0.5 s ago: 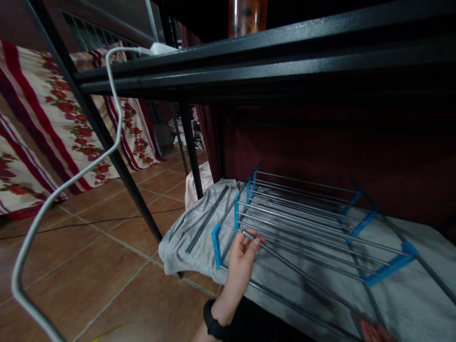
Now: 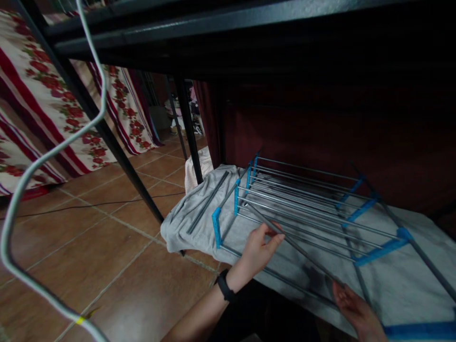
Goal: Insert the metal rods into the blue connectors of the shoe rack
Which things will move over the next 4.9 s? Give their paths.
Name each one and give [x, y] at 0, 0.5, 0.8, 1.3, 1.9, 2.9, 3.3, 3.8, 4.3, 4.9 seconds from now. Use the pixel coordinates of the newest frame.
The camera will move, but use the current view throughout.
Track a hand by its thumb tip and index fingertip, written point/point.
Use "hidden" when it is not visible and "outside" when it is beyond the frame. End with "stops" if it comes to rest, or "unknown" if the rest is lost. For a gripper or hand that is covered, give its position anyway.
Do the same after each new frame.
silver metal rod: [294, 245] [289, 248] [280, 245] [277, 247] [280, 251] stops
left hand: [284, 236]/[281, 232] [290, 254]/[286, 231] [286, 253]/[283, 233] [266, 244]/[271, 238] [258, 254]/[259, 249] [257, 240]/[261, 241] [257, 241]/[261, 241] [256, 240]/[260, 239] [250, 242]/[259, 238] [252, 242]/[258, 238]
right hand: [345, 289]/[345, 283] [344, 283]/[345, 280] [344, 286]/[342, 280] [346, 288]/[348, 282] [343, 280]/[348, 281] [346, 271]/[349, 276] stops

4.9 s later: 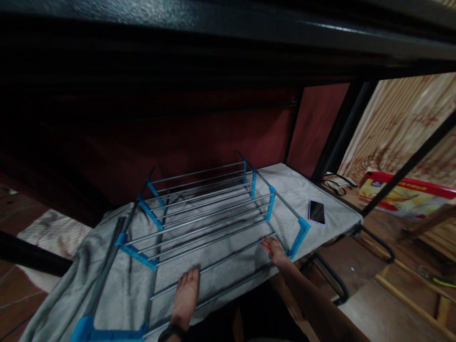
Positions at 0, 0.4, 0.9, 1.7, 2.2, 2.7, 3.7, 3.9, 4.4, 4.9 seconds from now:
left hand: [188, 286]/[197, 271] [190, 285]/[198, 271] [191, 286]/[199, 270] [194, 281]/[201, 270] [197, 279]/[203, 270] [198, 278]/[204, 270] [199, 277]/[204, 270] [200, 277]/[204, 270] [200, 277]/[204, 270] [195, 279]/[202, 269]

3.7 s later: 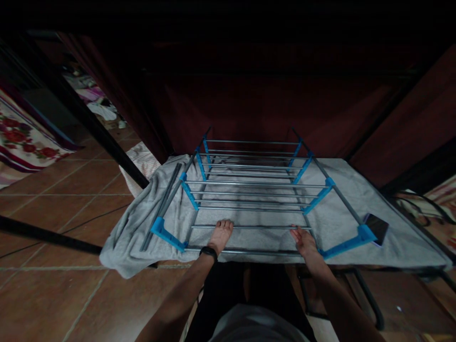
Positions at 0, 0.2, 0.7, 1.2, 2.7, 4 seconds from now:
left hand: [227, 229]/[231, 227] [227, 229]/[231, 227] [227, 230]/[231, 226] [224, 229]/[230, 225] [223, 228]/[229, 224] [204, 221]/[203, 216]

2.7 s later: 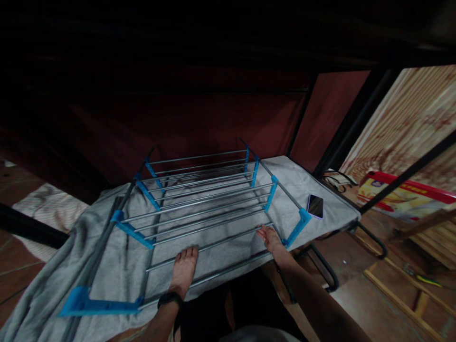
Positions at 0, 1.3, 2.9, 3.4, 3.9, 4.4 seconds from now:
silver metal rod: [215, 244] [226, 239] [207, 235] [175, 222] [221, 197] [214, 230]
left hand: [188, 260]/[196, 252] [162, 261]/[159, 256] [192, 237]/[189, 234] [214, 235]/[208, 223] [199, 236]/[200, 225] [188, 252]/[201, 238]
right hand: [261, 225]/[266, 228] [267, 226]/[271, 227] [263, 234]/[266, 230] [234, 244]/[235, 241] [248, 233]/[248, 229] [252, 228]/[253, 224]

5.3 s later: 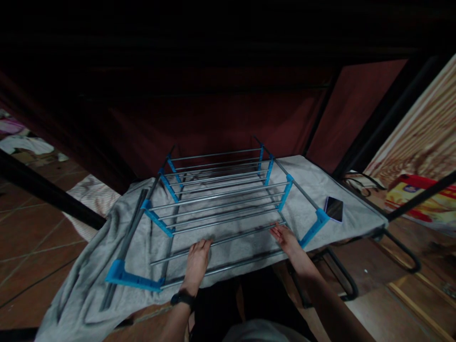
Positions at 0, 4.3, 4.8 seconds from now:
silver metal rod: [222, 241] [236, 247] [236, 246]
left hand: [203, 251]/[212, 243] [204, 269]/[212, 254] [205, 272]/[212, 254]
right hand: [276, 224]/[280, 227] [280, 235]/[283, 230] unknown

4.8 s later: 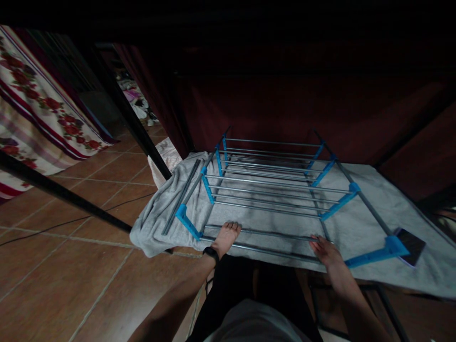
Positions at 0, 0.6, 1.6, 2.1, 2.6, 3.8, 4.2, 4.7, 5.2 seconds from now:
silver metal rod: [266, 233] [262, 230] [259, 224] [259, 231] [272, 247] [251, 221] [245, 214] [246, 207] [277, 202]
left hand: [234, 242]/[242, 230] [226, 228]/[232, 225] [214, 217]/[211, 214] [219, 218]/[217, 216] [232, 213]/[231, 212] [263, 227]/[258, 221] [264, 229]/[259, 224] [262, 233]/[261, 227] [248, 225]/[251, 221]

